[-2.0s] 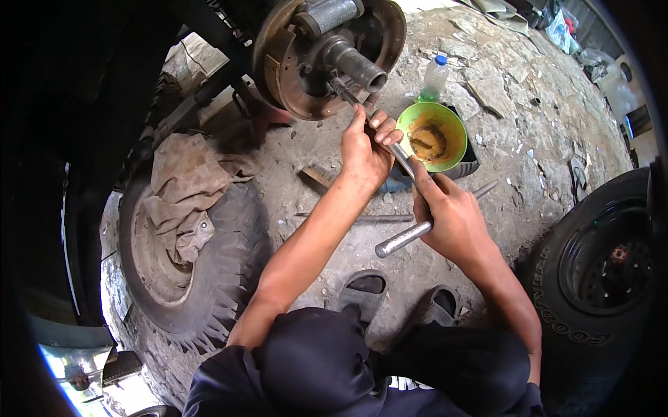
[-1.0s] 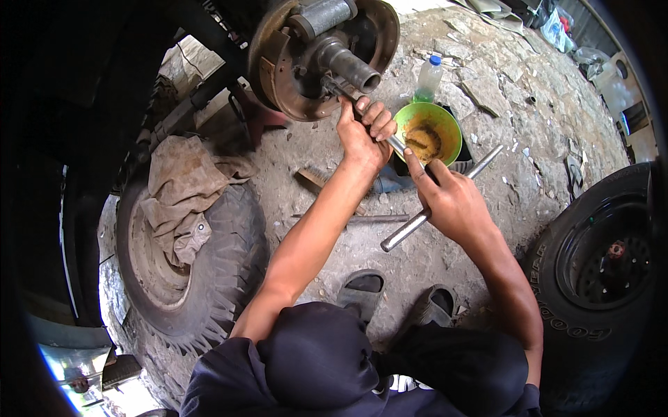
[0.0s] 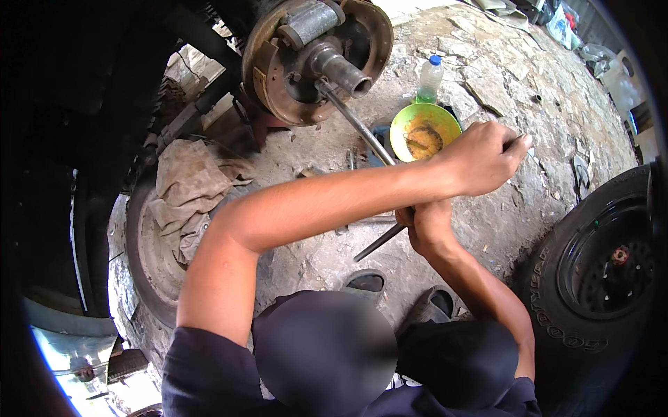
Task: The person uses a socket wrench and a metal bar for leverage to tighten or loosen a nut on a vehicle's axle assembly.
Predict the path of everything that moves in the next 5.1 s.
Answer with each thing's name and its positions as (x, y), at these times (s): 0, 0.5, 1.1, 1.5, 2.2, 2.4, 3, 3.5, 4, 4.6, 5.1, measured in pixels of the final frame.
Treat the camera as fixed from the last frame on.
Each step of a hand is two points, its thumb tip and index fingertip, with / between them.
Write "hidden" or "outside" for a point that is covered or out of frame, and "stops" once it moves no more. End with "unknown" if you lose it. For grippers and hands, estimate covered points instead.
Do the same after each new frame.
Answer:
long steel socket wrench: (371, 138) (373, 138) (377, 143) (384, 135) (382, 140) (378, 139) (382, 144) (379, 141) (382, 152) (384, 142) (378, 141)
tapered metal bar: (438, 203) (432, 205) (437, 215) (447, 200) (450, 191) (453, 187) (453, 208) (442, 206) (440, 245) (444, 200) (441, 202)
left hand: (529, 143)/(507, 162) (340, 130)/(339, 122) (338, 111)/(356, 105) (339, 103)/(354, 100) (356, 297)/(385, 210) (377, 253)/(395, 222) (510, 161)/(517, 158) (528, 182)/(525, 164) (355, 118)/(368, 115) (341, 106)/(359, 103) (329, 215)/(366, 154)
right hand: (405, 179)/(406, 186) (408, 181)/(399, 174) (418, 204)/(412, 166) (430, 189)/(416, 154) (414, 194)/(404, 156) (411, 194)/(402, 157) (403, 189)/(417, 164) (415, 189)/(408, 189) (417, 215)/(418, 176) (425, 196)/(405, 156) (418, 199)/(406, 159)

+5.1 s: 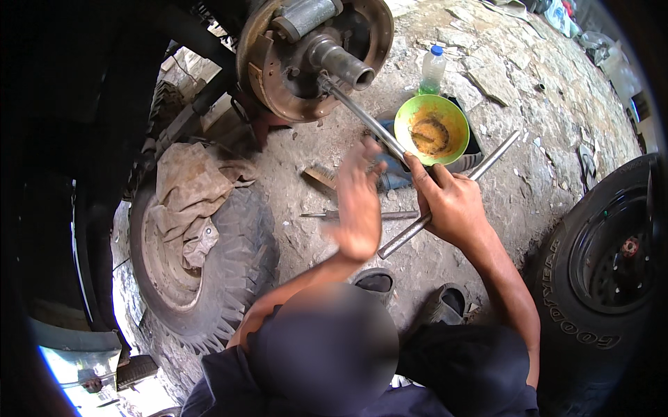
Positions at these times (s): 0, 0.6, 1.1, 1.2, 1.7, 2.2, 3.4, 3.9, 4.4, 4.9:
tapered metal bar: (451, 196) (426, 214) (436, 229) (432, 223) (450, 195) (423, 210) (442, 224) (445, 207) (451, 200) (446, 193)
left hand: (334, 217)/(370, 149) (520, 172)/(504, 167) (342, 128)/(347, 123) (349, 116)/(362, 109) (348, 109)/(363, 100) (373, 259)/(423, 195) (360, 101)/(373, 105) (339, 102)/(369, 96) (328, 99)/(355, 89) (329, 237)/(366, 177)
right hand: (427, 194)/(412, 152) (422, 179)/(419, 190) (418, 207)/(414, 163) (415, 211)/(407, 166) (434, 186)/(408, 148) (411, 195)/(398, 162) (440, 183)/(422, 176) (431, 194)/(418, 154) (429, 195)/(409, 150) (420, 195)/(403, 154)

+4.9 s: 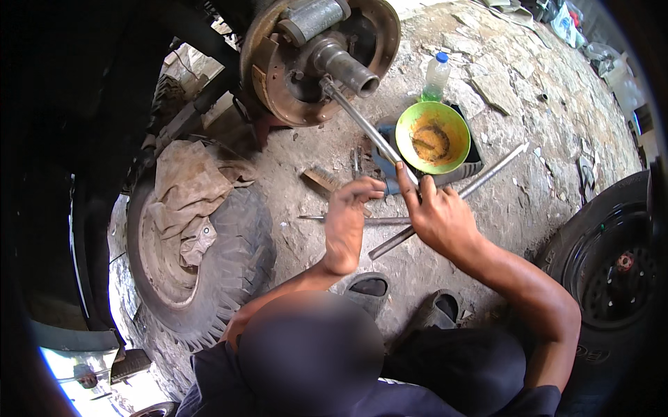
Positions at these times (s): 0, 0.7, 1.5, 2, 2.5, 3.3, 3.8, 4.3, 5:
long steel socket wrench: (378, 139) (373, 143) (382, 142) (386, 139) (382, 134) (390, 150) (380, 150) (391, 134) (386, 147)
tapered metal bar: (447, 204) (435, 217) (439, 230) (448, 215) (447, 205) (457, 230) (438, 222) (456, 188) (433, 206)
left hand: (330, 245)/(369, 186) (536, 164)/(527, 156) (370, 118)/(377, 115) (364, 114)/(365, 105) (324, 153)/(358, 123) (531, 155)/(522, 151) (365, 126)/(373, 116) (351, 119)/(369, 111) (353, 115)/(369, 118)
right hand: (421, 205)/(407, 164) (413, 190)/(413, 201) (424, 214)/(416, 172) (435, 206)/(418, 167) (429, 201)/(416, 161) (444, 201)/(432, 199) (423, 216)/(408, 174) (437, 184)/(417, 146) (476, 129)/(482, 150)

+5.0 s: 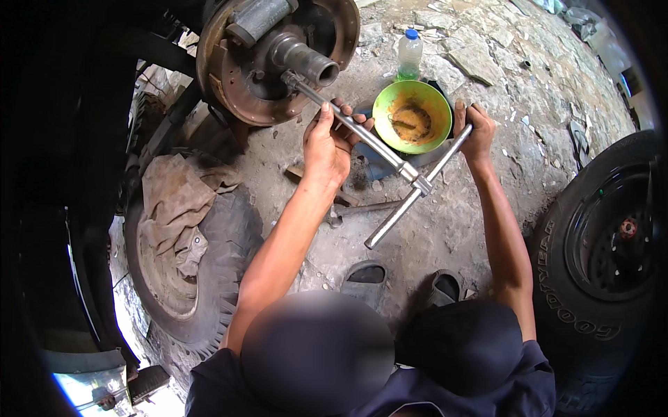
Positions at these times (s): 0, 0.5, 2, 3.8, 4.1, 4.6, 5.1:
long steel socket wrench: (361, 132) (356, 135) (374, 134) (367, 133) (372, 123) stops
tapered metal bar: (422, 187) (413, 196) (435, 168) (411, 196) (429, 176) (432, 174) (452, 148)
left hand: (323, 104)/(340, 105) (326, 90)/(338, 95) (322, 85)/(352, 114) (347, 84)/(348, 115) (348, 78)/(350, 105) stops
right hand: (457, 102)/(466, 123) (326, 247)/(345, 270) (467, 180)/(525, 155) (333, 259)/(333, 266) (358, 266)/(347, 241) (371, 253)/(363, 240) (404, 213)/(396, 200)

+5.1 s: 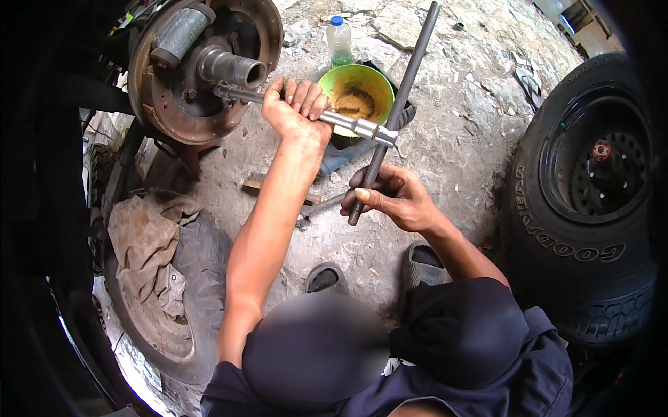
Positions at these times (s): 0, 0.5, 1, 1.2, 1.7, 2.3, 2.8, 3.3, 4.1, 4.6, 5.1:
long steel socket wrench: (313, 113) (311, 114) (303, 125) (299, 129) (304, 125) (304, 124) (302, 126) (302, 129) (301, 128) (320, 135) (300, 134)
tapered metal bar: (394, 117) (396, 118) (387, 179) (390, 164) (381, 168) (372, 172) (408, 99) (415, 96) (366, 198) (396, 204) (401, 156)
left hand: (278, 77)/(285, 101) (279, 79)/(285, 105) (280, 87)/(281, 118) (279, 89)/(280, 121) (278, 86)/(277, 112) (286, 88)/(284, 114) (281, 88)/(279, 114) (279, 92)/(276, 118) (278, 87)/(276, 118) (314, 103)/(310, 136) (279, 96)/(276, 130)
right hand: (362, 194)/(351, 183) (413, 47)/(412, 29) (372, 123)/(381, 145) (328, 205)/(337, 220) (333, 255)/(330, 230) (397, 171)/(394, 130) outside (456, 20)/outside (313, 251)/(326, 262) (358, 196)/(363, 217) (377, 122)/(402, 137)

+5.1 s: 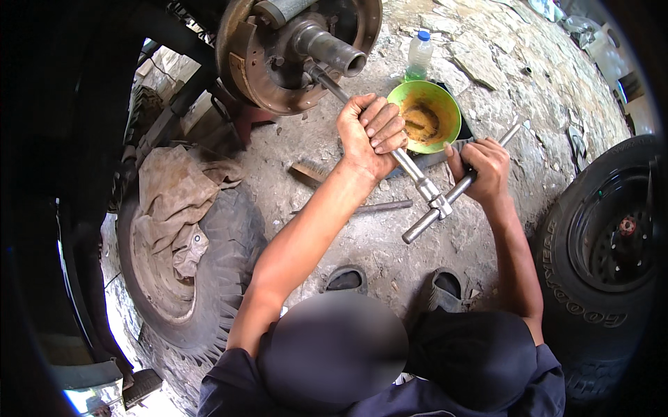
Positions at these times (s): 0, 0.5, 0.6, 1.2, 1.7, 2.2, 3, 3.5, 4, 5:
long steel socket wrench: (381, 136) (382, 128) (379, 133) (379, 132) (404, 95) (380, 144) (375, 132) (375, 124) (382, 129) (384, 127)
tapered metal bar: (463, 185) (506, 131) (508, 122) (497, 100) (476, 160) (480, 182) (523, 114) (515, 101) (442, 180) (441, 190)
left hand: (371, 93)/(359, 124) (355, 78)/(350, 113) (351, 81)/(347, 118) (345, 80)/(346, 118) (371, 48)/(364, 85) (361, 100)/(356, 133) (351, 90)/(350, 119) (360, 83)/(353, 108) (366, 90)/(357, 115) (354, 81)/(368, 110)
right hand: (451, 146)/(469, 167) (457, 101)/(488, 112) (451, 113)/(480, 117) (436, 122)/(452, 122) (452, 139)/(452, 142) (474, 140)/(487, 164) (496, 67)/(510, 76) (490, 66)/(502, 73) (426, 162)/(435, 177) (433, 151)/(442, 169)

